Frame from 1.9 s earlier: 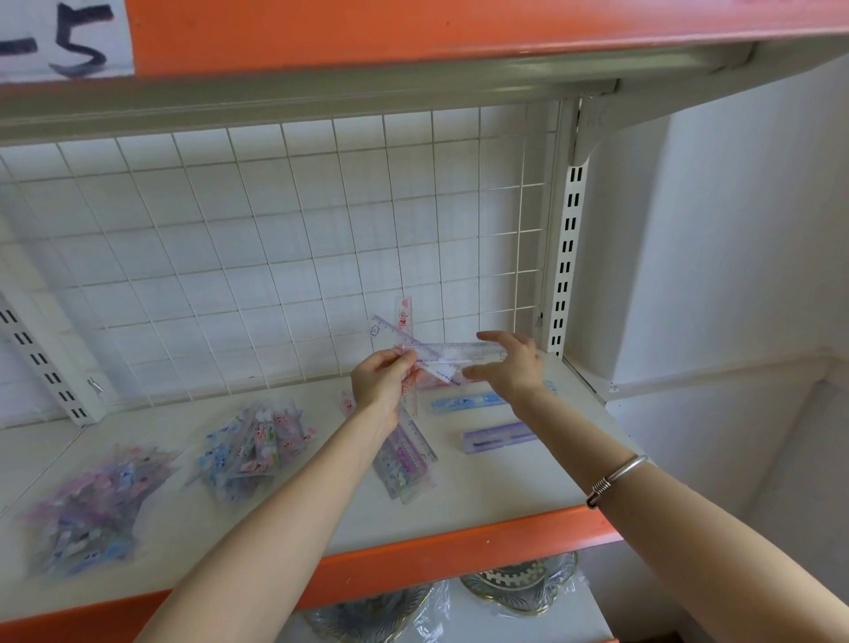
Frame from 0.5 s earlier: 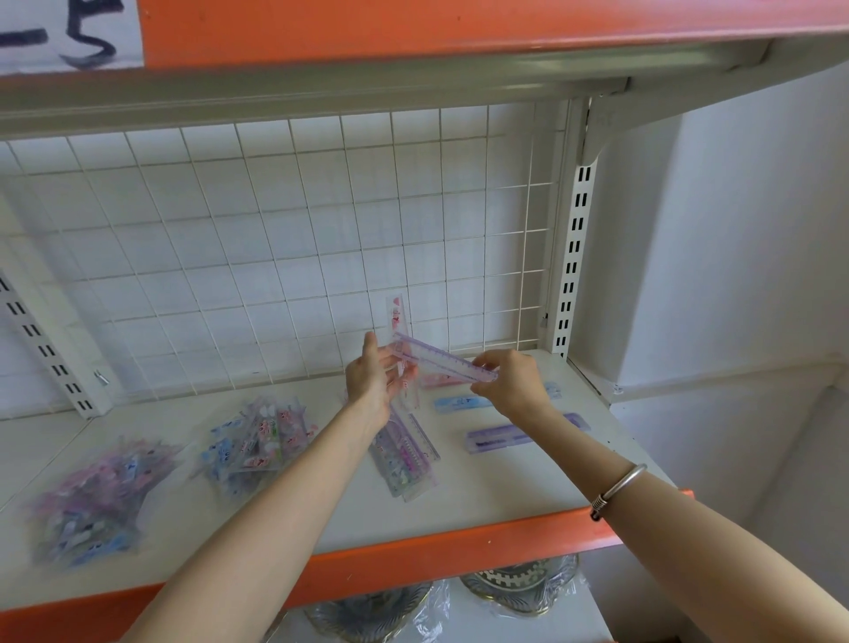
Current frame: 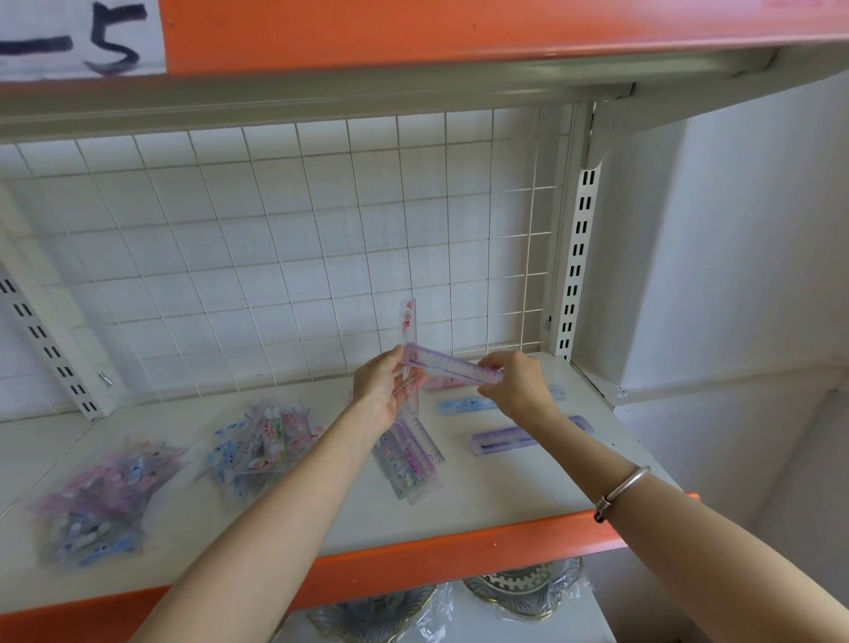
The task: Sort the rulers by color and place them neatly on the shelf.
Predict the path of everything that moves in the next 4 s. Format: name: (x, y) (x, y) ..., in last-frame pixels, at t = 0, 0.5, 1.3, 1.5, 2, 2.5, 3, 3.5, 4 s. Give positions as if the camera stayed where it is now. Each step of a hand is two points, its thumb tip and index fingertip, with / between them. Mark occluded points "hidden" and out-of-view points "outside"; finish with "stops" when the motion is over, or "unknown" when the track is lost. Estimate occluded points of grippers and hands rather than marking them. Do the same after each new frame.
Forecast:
pink patterned ruler: (410, 341) (408, 351) (441, 356) (437, 346) (453, 340) (470, 344) (470, 344) (441, 326) (455, 330)
translucent purple ruler: (452, 365) (463, 359) (508, 352) (505, 364) (495, 401) (516, 427) (506, 387) (491, 368) (491, 365)
translucent purple ruler: (450, 367) (463, 361) (507, 354) (504, 365) (494, 402) (515, 428) (503, 388) (487, 366) (487, 364)
left hand: (404, 349)/(412, 351) (407, 353)/(412, 349) (431, 370)/(437, 346) (427, 359)/(430, 344) (450, 368)/(441, 351) (466, 376)/(455, 358) (481, 393)/(474, 381) (479, 365)/(472, 360) (489, 372)/(479, 369)
right hand: (487, 386)/(482, 366) (494, 385)/(489, 366) (536, 381)/(533, 361) (542, 386)/(533, 364) (540, 408)/(524, 388) (561, 430)/(540, 410) (547, 405)/(537, 379) (507, 408)/(517, 395) (507, 390)/(507, 393)

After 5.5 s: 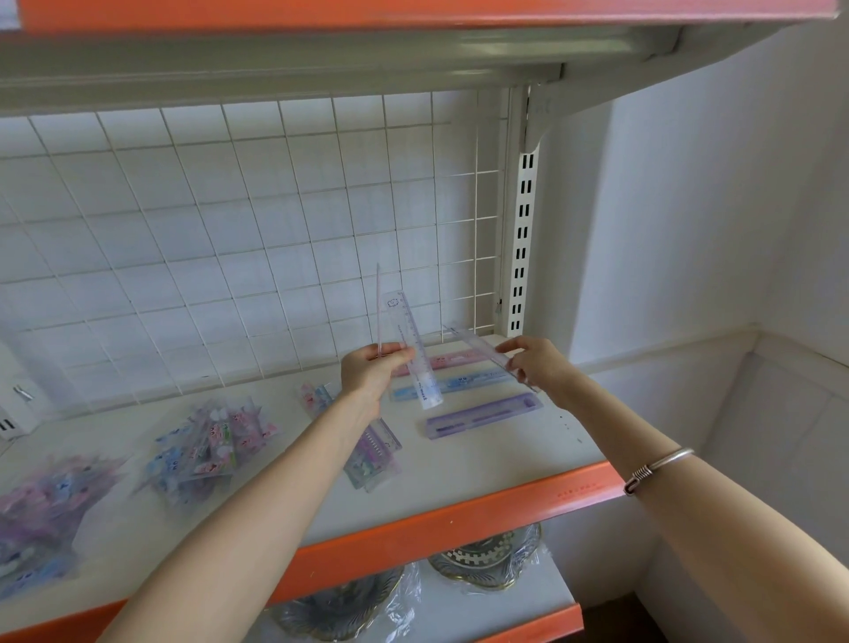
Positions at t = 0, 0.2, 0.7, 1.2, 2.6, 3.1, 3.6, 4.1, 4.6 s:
pink patterned ruler: (379, 309) (382, 305) (396, 310) (426, 317) (487, 351) (470, 338) (470, 349) (460, 354) (455, 353)
translucent purple ruler: (486, 350) (482, 362) (471, 414) (481, 416) (481, 416) (481, 416) (481, 416) hidden hidden
translucent purple ruler: (414, 349) (418, 346) (426, 346) (447, 361) (483, 362) (490, 376) (476, 386) (479, 411) (472, 409)
left hand: (419, 353)/(408, 347) (422, 351)/(413, 345) (431, 353)/(421, 350) (443, 368)/(440, 361) (470, 377)/(465, 374) (461, 404)/(449, 376) (462, 412)/(454, 381) (453, 383)/(441, 375) (447, 378)/(437, 359)
right hand: (520, 364)/(498, 356) (486, 376)/(491, 365) (491, 422)/(474, 401) (467, 356)/(466, 334) (506, 358)/(506, 357) (496, 383)/(493, 362) (487, 396)/(479, 379) (498, 411)/(489, 395) (473, 371)/(472, 369)

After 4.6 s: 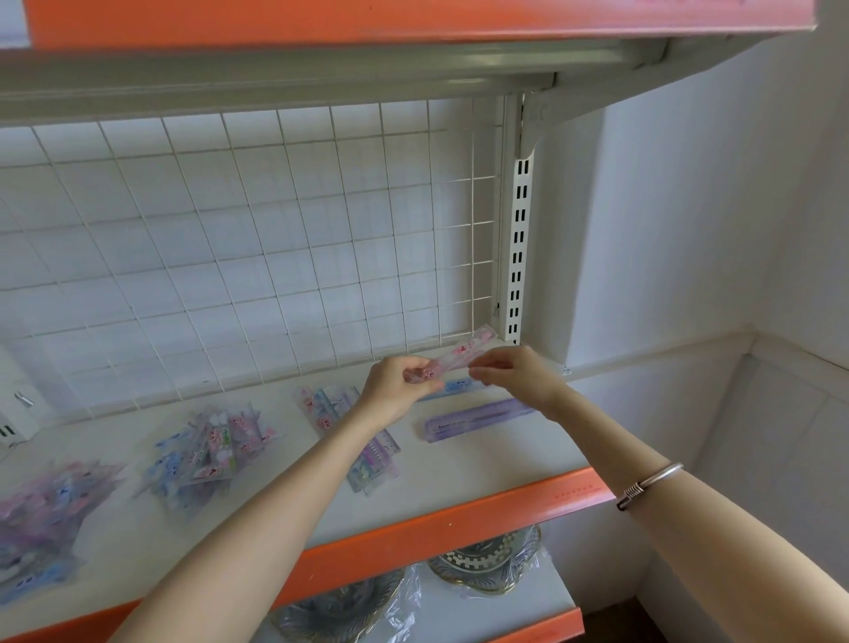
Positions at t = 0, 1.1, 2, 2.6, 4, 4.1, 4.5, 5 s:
pink patterned ruler: (452, 357) (352, 316) (408, 336) (409, 352) stops
clear stencil ruler: hidden hidden hidden hidden (357, 379) (361, 362) (358, 340) (395, 327)
left hand: (445, 381)/(435, 362) (408, 345)/(406, 346) (357, 360)/(351, 358) (335, 395)/(340, 380) (353, 395)/(348, 399) (365, 385)/(362, 390) (366, 360)/(358, 358) (391, 351)/(387, 343)
right hand: (471, 374)/(470, 372) (422, 358)/(417, 336) (452, 355)/(434, 357) (406, 367)/(396, 363) (374, 402)/(366, 373) (377, 391)/(371, 365) (404, 367)/(390, 353) (423, 345)/(415, 314)

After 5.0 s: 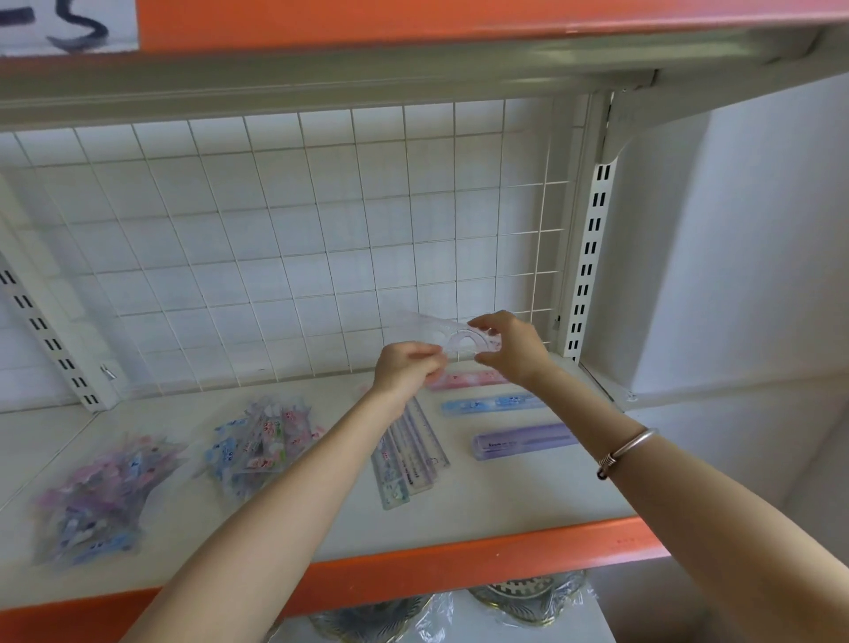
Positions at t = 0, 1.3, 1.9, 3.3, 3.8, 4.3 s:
clear stencil ruler: (451, 335) (507, 332) (523, 343) (440, 394) stops
pink cartoon ruler: (427, 374) (523, 381) (524, 378) (501, 395) stops
bunch of clear lilac rulers: (421, 444) (421, 444) (421, 444) (405, 447) (397, 428) (391, 428)
stack of green and pink patterned rulers: (387, 464) (387, 464) (387, 464) (379, 464) (362, 467) (362, 468)
left hand: (444, 360)/(441, 351) (489, 394)/(487, 381) (486, 396)/(485, 381) (393, 439)/(371, 398) (372, 440)/(359, 407) (371, 447)/(358, 407)
right hand: (478, 356)/(472, 323) (526, 366)/(506, 342) (517, 385)/(499, 361) (389, 447)/(406, 405) (405, 440)/(407, 405) (407, 427)/(412, 403)

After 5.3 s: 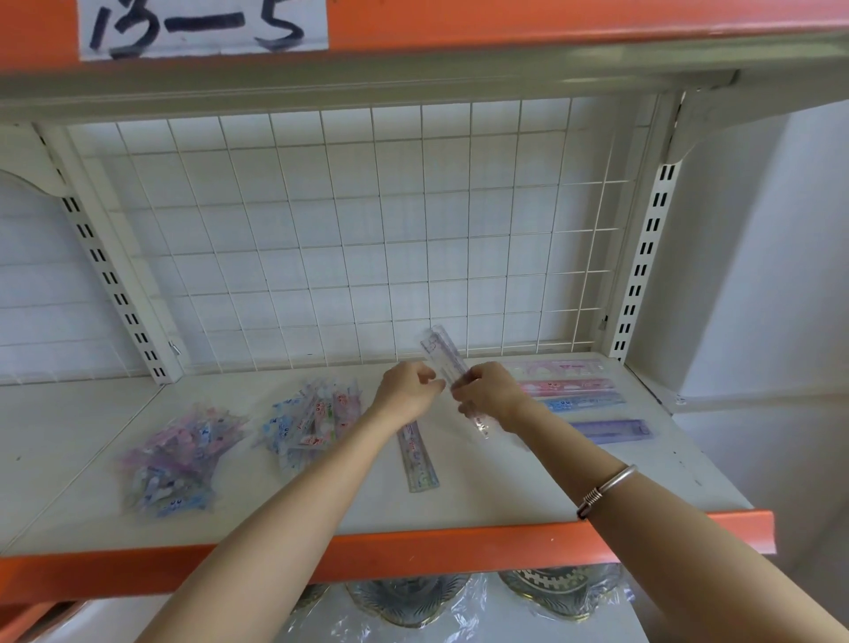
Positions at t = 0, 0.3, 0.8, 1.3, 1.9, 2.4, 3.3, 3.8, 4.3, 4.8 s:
bunch of clear lilac rulers: (454, 374) (458, 365) (460, 368) (467, 377) (463, 381) (467, 383) (468, 389) (471, 385) (460, 366) (453, 367)
left hand: (440, 379)/(431, 377) (453, 362)/(450, 361) (453, 360)/(442, 357) (463, 373)/(444, 368) (469, 373)/(464, 369) (470, 375)/(465, 370) (468, 375)/(469, 374) (470, 376)/(461, 361) (453, 365)/(455, 361) (462, 368)/(460, 362)
right hand: (460, 397)/(457, 395) (453, 384)/(470, 361) (481, 362)/(472, 363) (496, 348)/(490, 341) (491, 367)/(484, 352) (507, 384)/(483, 356) (480, 387)/(485, 366) (499, 375)/(503, 357) (476, 379)/(479, 362) (465, 377)/(472, 365)

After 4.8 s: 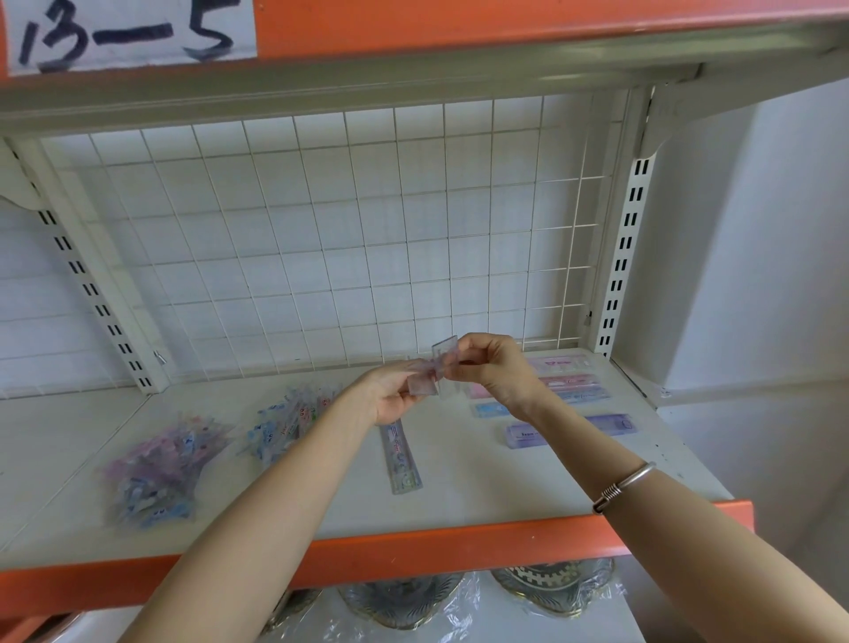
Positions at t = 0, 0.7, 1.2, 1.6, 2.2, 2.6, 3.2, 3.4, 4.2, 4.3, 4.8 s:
bunch of clear lilac rulers: (435, 367) (448, 372) (451, 378) (461, 376) (455, 381) (447, 372) (454, 378) (472, 372) (535, 401) (538, 406) (552, 428)
left hand: (443, 368)/(440, 362) (445, 359)/(447, 357) (453, 364)/(454, 361) (449, 363)/(459, 362) (454, 366)/(450, 359) (450, 354)/(414, 315) (454, 358)/(426, 325) (453, 348)/(435, 324) (516, 396)/(509, 389) (511, 392)/(504, 388) (498, 389)/(493, 385)
right hand: (445, 377)/(450, 365) (461, 352)/(465, 338) (458, 368)/(455, 352) (464, 365)/(457, 350) (450, 370)/(433, 357) (444, 382)/(442, 358) (452, 392)/(451, 368) (477, 392)/(472, 362) (590, 418)/(563, 397) (596, 423)/(567, 402) (590, 434)/(559, 417)

